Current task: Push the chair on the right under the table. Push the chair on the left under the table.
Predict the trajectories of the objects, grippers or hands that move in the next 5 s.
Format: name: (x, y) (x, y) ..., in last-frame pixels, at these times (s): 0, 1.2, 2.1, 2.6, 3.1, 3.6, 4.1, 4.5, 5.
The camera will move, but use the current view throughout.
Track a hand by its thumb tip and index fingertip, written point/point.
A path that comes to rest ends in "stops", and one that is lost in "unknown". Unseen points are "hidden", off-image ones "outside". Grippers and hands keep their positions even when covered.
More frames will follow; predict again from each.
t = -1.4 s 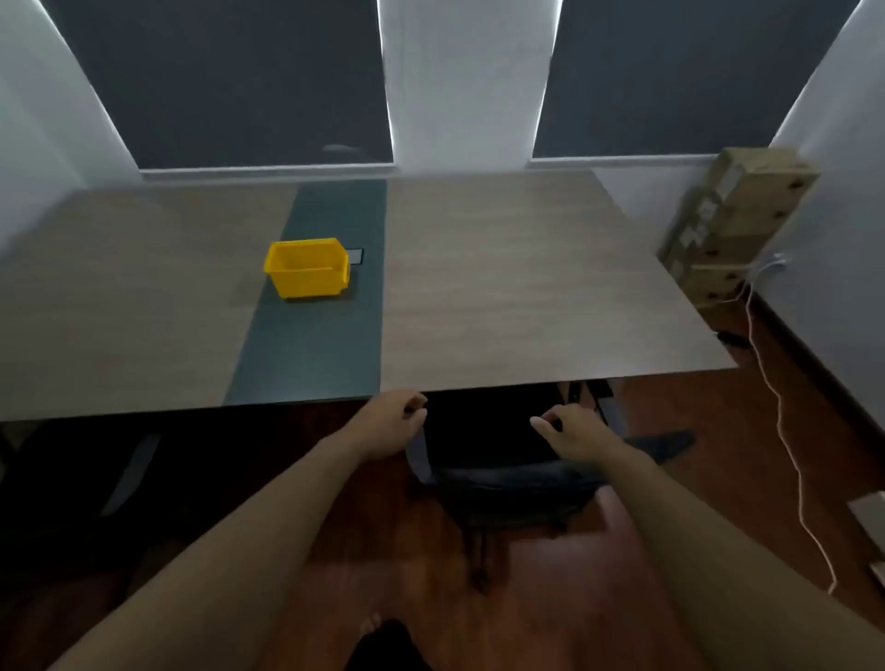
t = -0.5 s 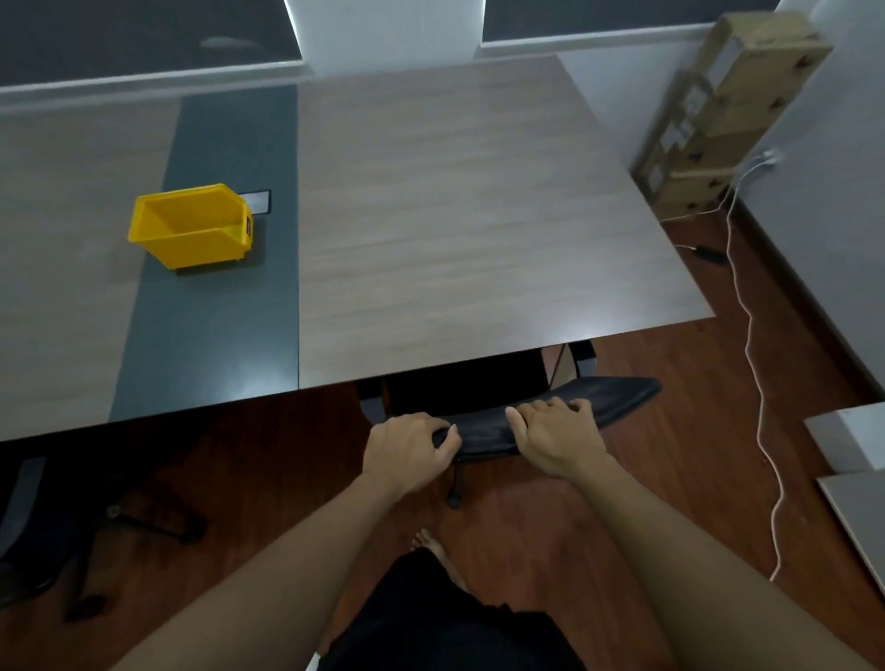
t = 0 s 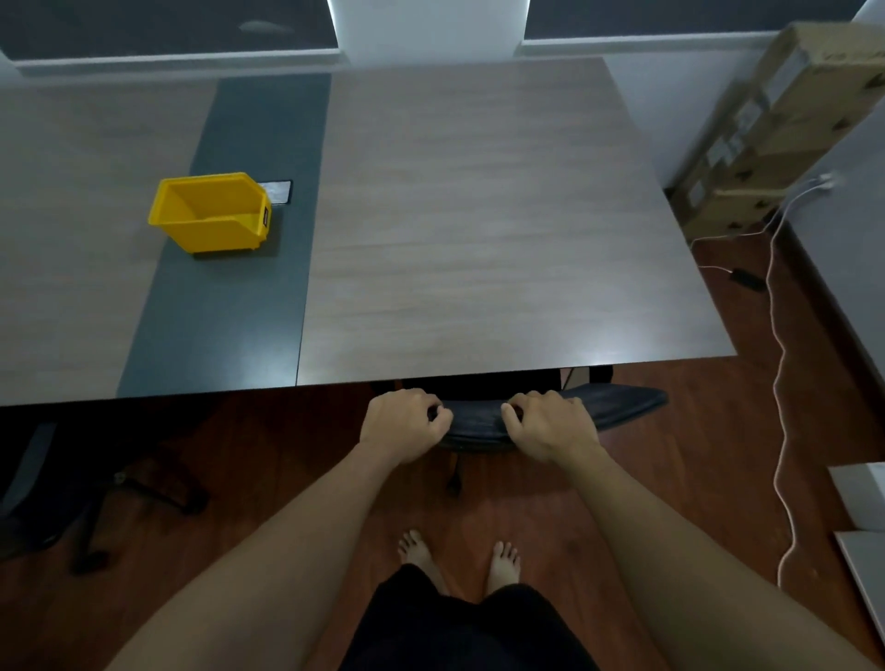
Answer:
black mesh office chair: (491, 415) (426, 410) stops
black mesh office chair: (42, 484) (42, 484) (42, 484) outside outside (24, 489) (50, 447) (64, 442) (72, 446)
left hand: (443, 405)/(436, 411) (72, 478)/(78, 462) outside outside outside outside outside outside outside
right hand: (506, 405)/(514, 406) (151, 417)/(213, 407) outside outside outside outside outside outside outside

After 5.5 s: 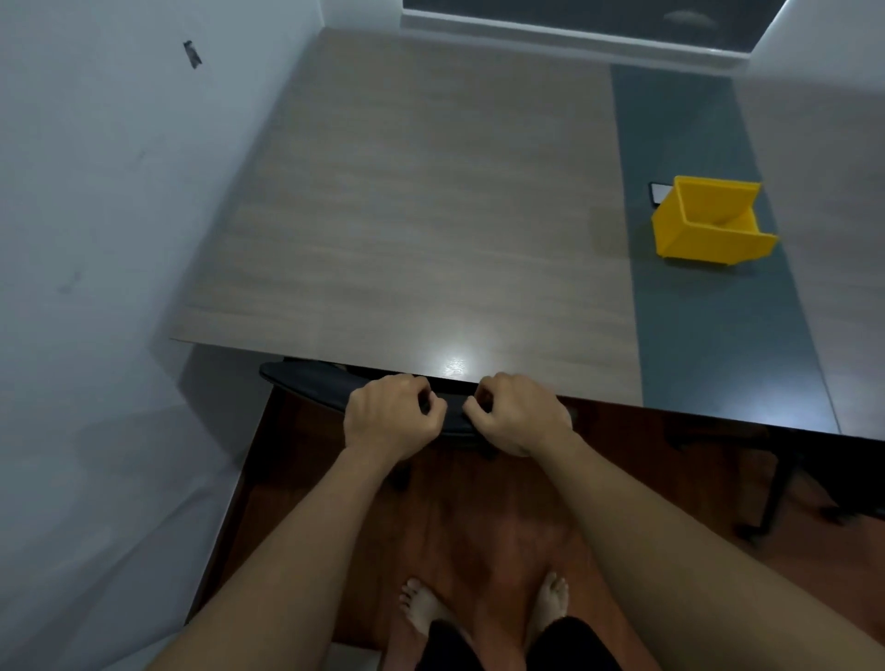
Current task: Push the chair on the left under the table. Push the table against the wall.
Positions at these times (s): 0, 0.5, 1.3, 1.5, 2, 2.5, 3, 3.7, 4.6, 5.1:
black mesh office chair: (449, 411) (444, 408) (413, 416) stops
long wooden table with a teal stripe: (698, 235) (698, 235) (698, 235) (697, 254) (699, 280) (705, 277) (708, 265) (715, 263) (737, 225) (740, 222)
left hand: (435, 393)/(421, 404) (472, 377)/(467, 387) (704, 371)/(681, 341) (689, 382)/(673, 348) (678, 387)/(669, 350) (676, 381)/(668, 345) (673, 361)/(667, 326) (671, 358)/(665, 322) (688, 360)/(669, 322) (749, 326)/(722, 294)
right hand: (466, 398)/(486, 411) (553, 381)/(551, 371) (741, 381)/(748, 360) (736, 390)/(753, 362) (731, 395)/(750, 361) (727, 391)/(746, 357) (722, 372)/(741, 339) (718, 368)/(741, 335) (719, 358)/(745, 332) (794, 298)/(789, 283)

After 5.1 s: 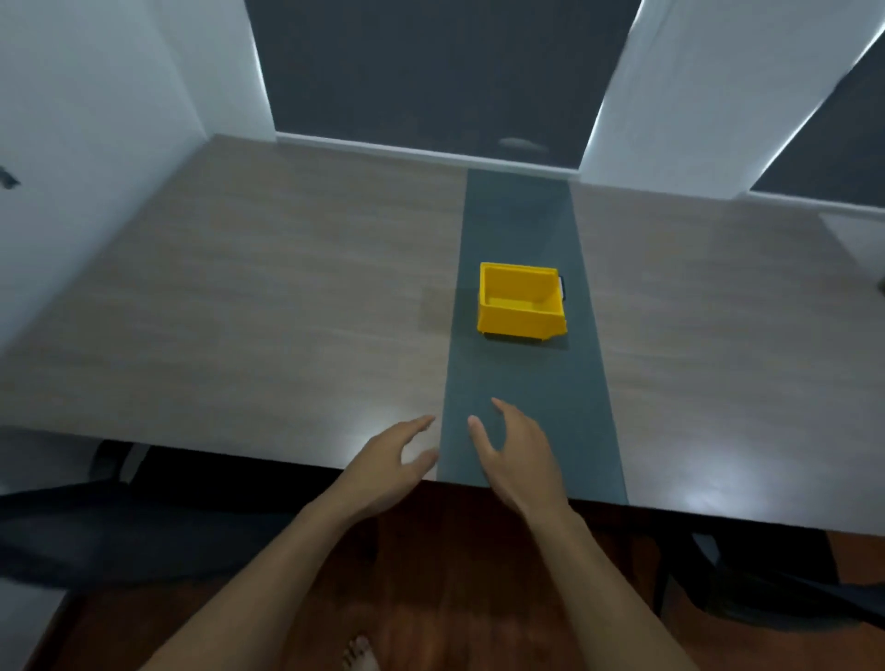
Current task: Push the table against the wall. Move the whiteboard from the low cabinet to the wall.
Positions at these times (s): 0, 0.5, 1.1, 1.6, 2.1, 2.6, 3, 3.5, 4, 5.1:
left hand: (438, 446)/(433, 409) (115, 613)/(119, 555) unknown
right hand: (473, 417)/(496, 396) (302, 542)/(304, 496) outside unknown

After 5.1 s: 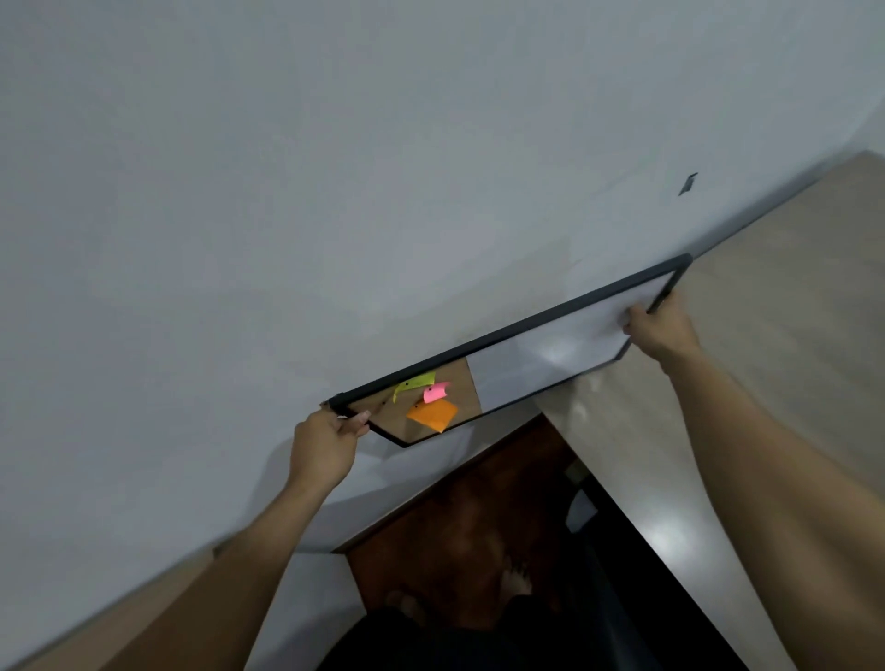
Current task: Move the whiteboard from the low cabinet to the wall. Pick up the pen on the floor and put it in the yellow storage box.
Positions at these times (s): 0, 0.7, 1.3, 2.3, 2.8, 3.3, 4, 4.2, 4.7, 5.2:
black-framed whiteboard with cork strip and sticky notes: (512, 360) (483, 332) (492, 320) (596, 263) (598, 257) (609, 252) (613, 251) (601, 251) stops
left hand: (364, 414)/(364, 432) (352, 373)/(367, 401) (373, 386)/(392, 390) (493, 311)/(488, 305) (497, 322)/(487, 303) (508, 322)/(497, 292) (500, 357)/(494, 332) (498, 388)/(503, 364) (580, 566)/(601, 545) outside
right hand: (631, 307)/(650, 296) (548, 312)/(561, 309) (496, 351)/(514, 347) (600, 280)/(611, 287) (601, 281)/(608, 287) (599, 286)/(577, 304) (591, 326)/(591, 336) (596, 369)/(606, 376) (704, 631)/(716, 610) outside

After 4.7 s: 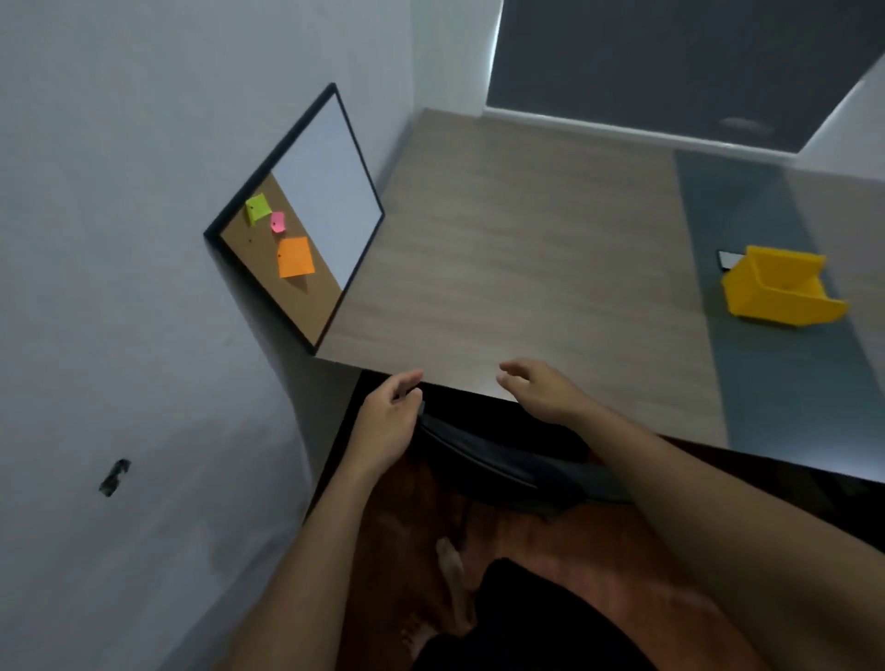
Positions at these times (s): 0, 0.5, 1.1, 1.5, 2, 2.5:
left hand: (417, 389)/(422, 373) (598, 399)/(605, 389) (809, 452)/(811, 442) outside outside outside
right hand: (500, 377)/(501, 369) (672, 411)/(660, 403) (855, 479)/(831, 469) outside outside outside

